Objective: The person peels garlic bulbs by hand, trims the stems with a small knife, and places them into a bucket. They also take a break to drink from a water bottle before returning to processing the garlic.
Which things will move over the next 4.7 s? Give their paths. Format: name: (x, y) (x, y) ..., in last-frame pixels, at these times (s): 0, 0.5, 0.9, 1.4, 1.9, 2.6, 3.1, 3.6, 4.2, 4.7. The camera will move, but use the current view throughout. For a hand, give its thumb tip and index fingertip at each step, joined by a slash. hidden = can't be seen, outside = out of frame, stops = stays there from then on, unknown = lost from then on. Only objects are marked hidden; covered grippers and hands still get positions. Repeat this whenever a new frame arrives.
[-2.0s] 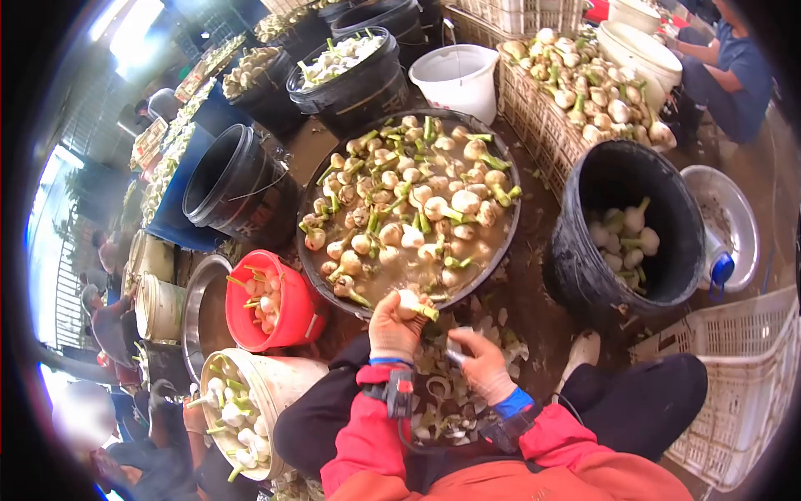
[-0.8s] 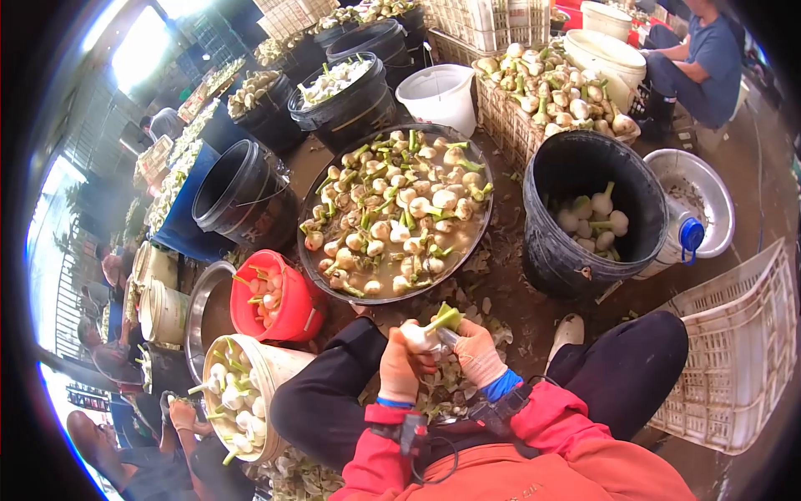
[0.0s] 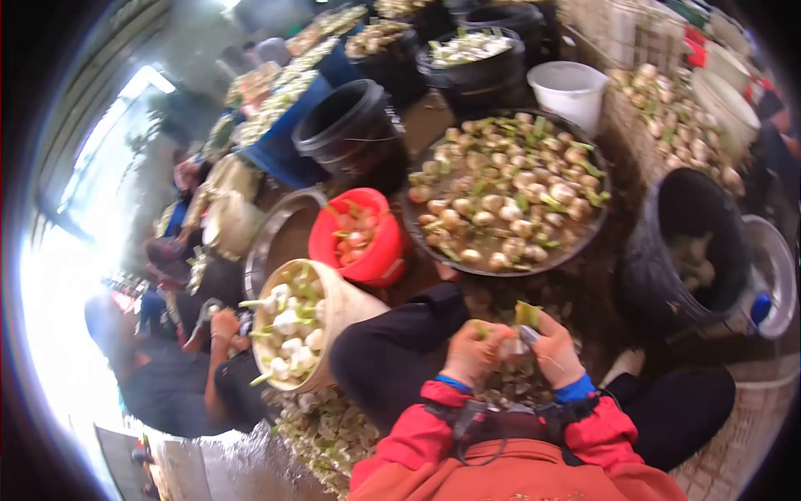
small knife: (528, 334) (518, 341) (524, 336) (507, 334) (508, 351) (542, 302) (540, 324) (542, 323) (546, 327) (528, 332)
small garlic bulb with green stem: (507, 343) (483, 337) (498, 337) (488, 326) hidden hidden hidden hidden hidden hidden
garlic bulb with thin green stem: hidden hidden hidden hidden hidden (508, 278) (525, 325) (527, 327) (511, 316) (513, 331)
left hand: (505, 330)/(506, 331) (479, 325)/(474, 315) (485, 326)/(486, 321) (469, 318)/(475, 310) (314, 298)/(348, 260) (517, 288)/(509, 270) (533, 333)/(526, 307) (522, 321)/(517, 303) (492, 303)/(517, 310) (518, 345)/(509, 308)
right hand: (526, 331)/(521, 311) (523, 344)/(520, 317) (527, 334)/(523, 312) (509, 333)/(509, 307) (516, 353)/(509, 342) (539, 302)/(539, 288) (536, 319)/(536, 298) (538, 319)/(535, 303) (540, 322)/(533, 311) (522, 330)/(523, 309)

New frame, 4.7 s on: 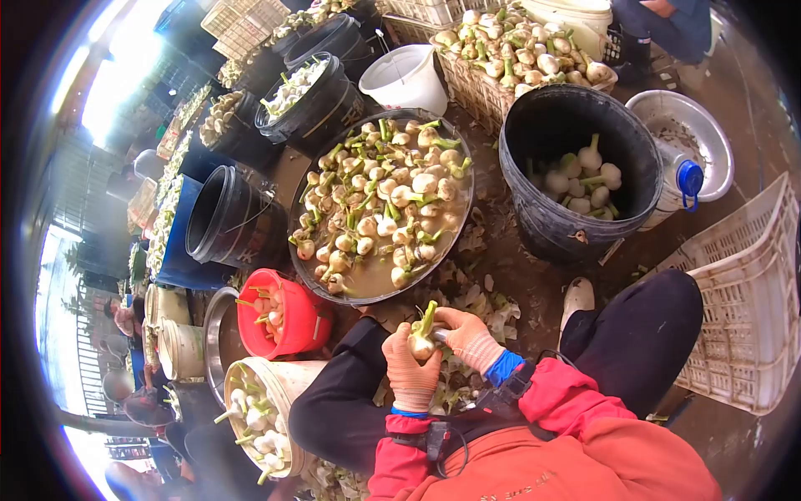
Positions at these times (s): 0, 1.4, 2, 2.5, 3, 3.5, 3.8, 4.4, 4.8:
small knife: (441, 334) (437, 348) (467, 317) (440, 343) (432, 347) (454, 307) (431, 343) stops
garlic bulb with thin green stem: (422, 343) (410, 341) (421, 369) (427, 361) (417, 363) (407, 359) (406, 352) (419, 349) (409, 348)
left hand: (436, 352)/(405, 326) (374, 330)/(407, 325) (394, 347)/(420, 346) (411, 346)/(422, 349) (408, 354)/(406, 344) (382, 354)/(392, 351) (389, 351)/(392, 350) (397, 347)/(414, 344) (402, 350)/(396, 337)
right hand: (434, 336)/(426, 316) (429, 351)/(421, 344) (454, 322)/(450, 312) (437, 343)/(429, 326) (434, 344)/(422, 325) (450, 304)/(445, 290) (434, 337)/(427, 317) stops

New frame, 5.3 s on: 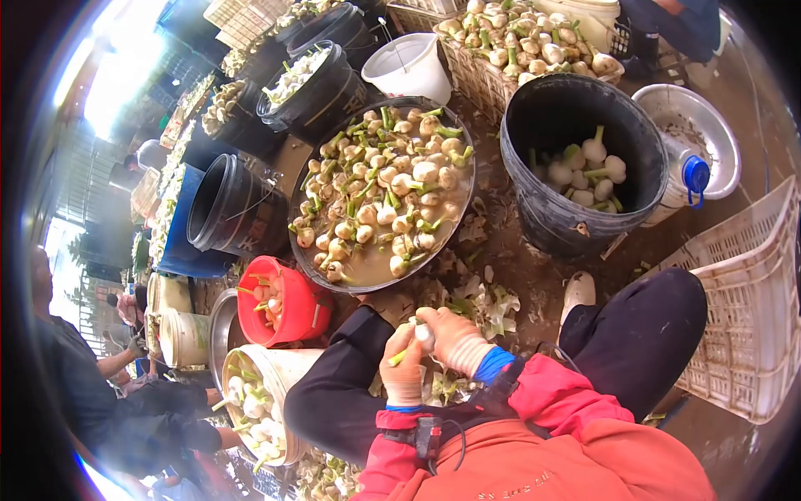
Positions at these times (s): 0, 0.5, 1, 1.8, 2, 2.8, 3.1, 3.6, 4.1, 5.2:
small knife: (429, 332) (428, 336) (427, 341) (431, 338) (459, 323) (445, 334) (453, 323) (450, 318) (434, 302) (434, 323)
garlic bulb with thin green stem: (421, 336) (417, 346) (414, 348) (420, 348) (408, 354) hidden hidden hidden hidden hidden
large garlic bulb with green stem: hidden hidden hidden hidden hidden hidden hidden hidden (367, 274) (412, 336)
left hand: (419, 344)/(411, 326) (395, 349)/(388, 329) (393, 346)/(407, 339) (400, 345)/(410, 336) (382, 351)/(398, 337) (256, 316)/(271, 295) (334, 242)/(330, 241) (365, 235)/(365, 242) (340, 283)/(359, 264) (439, 350)/(400, 320)
right hand: (431, 337)/(424, 311) (421, 334)/(413, 314) (422, 339)/(418, 330) (430, 332)/(421, 326) (458, 319)/(451, 312) (446, 340)/(440, 328) (453, 320)/(447, 313) (452, 318)/(444, 310) (428, 300)/(425, 289) (424, 323)/(416, 308)

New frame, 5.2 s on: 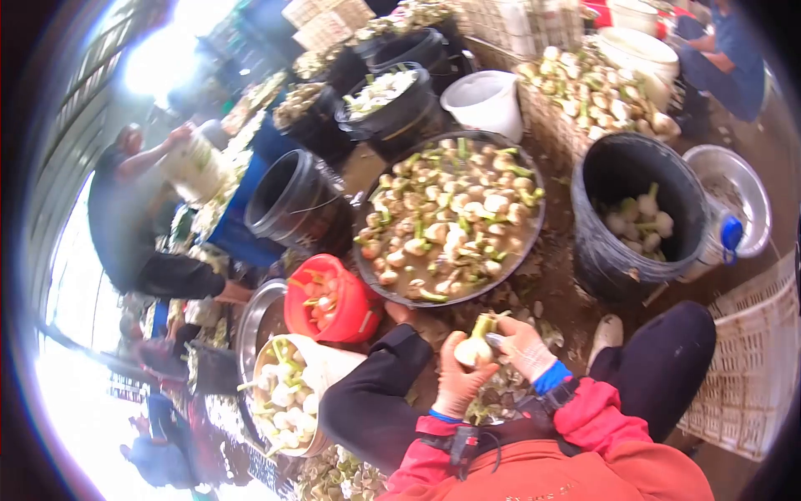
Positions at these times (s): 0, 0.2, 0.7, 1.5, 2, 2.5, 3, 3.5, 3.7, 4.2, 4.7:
small knife: (496, 341) (498, 344) (485, 359) (501, 349) (498, 341) (518, 317) (484, 343) (493, 339) (496, 338) (502, 335) (499, 325)
large garlic bulb with green stem: (472, 351) (472, 352) (461, 354) (469, 357) (474, 358) (461, 344) (471, 343) (527, 278) (640, 196) hidden hidden
large garlic bulb with thick green stem: (370, 249) (370, 249) (370, 249) (370, 249) (370, 249) (370, 249) (370, 249) (370, 249) (370, 249) (370, 247) (418, 249)
left hand: (495, 367)/(463, 335) (474, 363)/(462, 335) (429, 345)/(459, 337) (444, 342)/(454, 340) (479, 364)/(457, 334) (432, 344)/(449, 335) (444, 338)/(453, 331) (502, 267)/(522, 261) (573, 228)/(588, 218) (360, 244)/(362, 249) (398, 245)/(404, 242)
right hand: (488, 339)/(481, 326) (492, 339)/(484, 321) (479, 359)/(477, 347) (498, 345)/(498, 336) (491, 349)/(489, 329) (514, 311)/(506, 293) (484, 338)/(483, 319) (503, 352)/(498, 342) (503, 350)/(497, 341) (500, 334)/(497, 329) (498, 326)/(494, 318)

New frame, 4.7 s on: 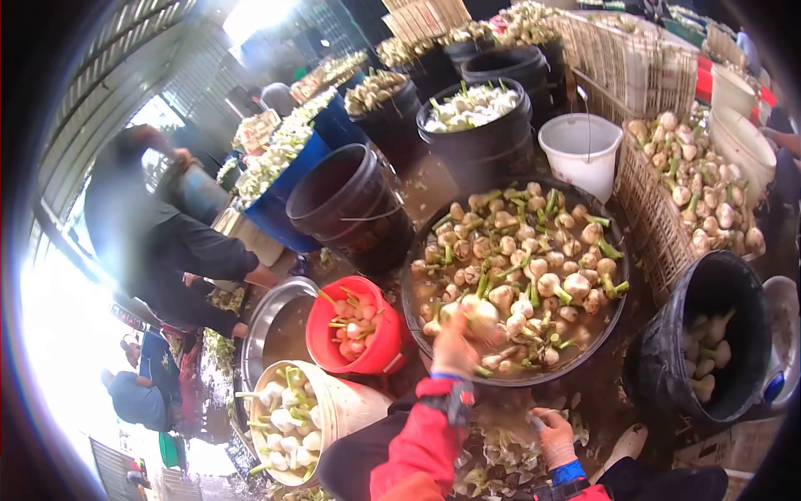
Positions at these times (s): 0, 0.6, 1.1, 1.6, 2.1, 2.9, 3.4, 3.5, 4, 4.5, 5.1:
small knife: (538, 422) (539, 452) (552, 451) (547, 449) (528, 464) (529, 453) (529, 447) (537, 441) (560, 440) (536, 443) (536, 442)
large garlic bulb with thick green stem: (479, 317) (521, 444) (520, 453) (516, 451) (511, 435) (498, 445) (502, 480) (496, 476) (503, 450) (519, 454) (506, 437)
left hand: (460, 313)/(467, 309) (537, 463)/(532, 435) (509, 447)/(522, 432) (509, 461)/(512, 423) (526, 451)/(502, 421) (509, 440)/(495, 438) (486, 467)/(511, 463) (482, 465)/(505, 456) (488, 448)/(498, 437) (503, 459)/(504, 442) (499, 443)/(494, 431)
right hand: (537, 422)/(535, 412) (536, 453)/(534, 434) (548, 450)/(545, 432) (538, 452)/(538, 433) (519, 457)/(518, 445) (513, 468)/(520, 439) (533, 449)/(541, 426) (534, 448)/(541, 424) (559, 440)/(561, 424) (536, 443)/(537, 426) (523, 454)/(531, 428)

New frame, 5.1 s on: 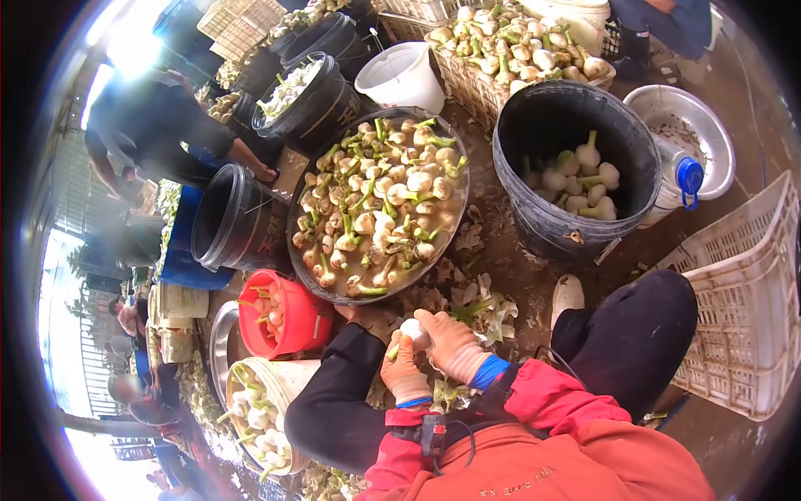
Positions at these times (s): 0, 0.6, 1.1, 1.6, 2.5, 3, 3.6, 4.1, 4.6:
small knife: (438, 325) (438, 325) (445, 320) (451, 316) (444, 311) (445, 316) (437, 314) (458, 306) (432, 329)
large garlic bulb with thick green stem: (412, 333) (427, 342) (561, 128) hidden hidden hidden hidden hidden hidden
garlic bulb with long green stem: hidden hidden hidden hidden (427, 318) (409, 327) (408, 321) (396, 355) (419, 354)
left hand: (402, 338)/(397, 332) (399, 341)/(409, 331) (456, 208)/(475, 179) (370, 221)/(365, 214) (443, 332)/(408, 306) (382, 331)/(401, 313) (396, 327)/(383, 313) (351, 347)/(391, 332) (407, 342)/(405, 331)
right hand: (432, 340)/(423, 313) (440, 326)/(431, 310) (447, 327)/(439, 318) (447, 314)/(444, 310) (442, 309)/(436, 286) (437, 315)/(423, 298) (435, 320)/(426, 302) (451, 308)/(448, 297) (423, 325)/(416, 305)

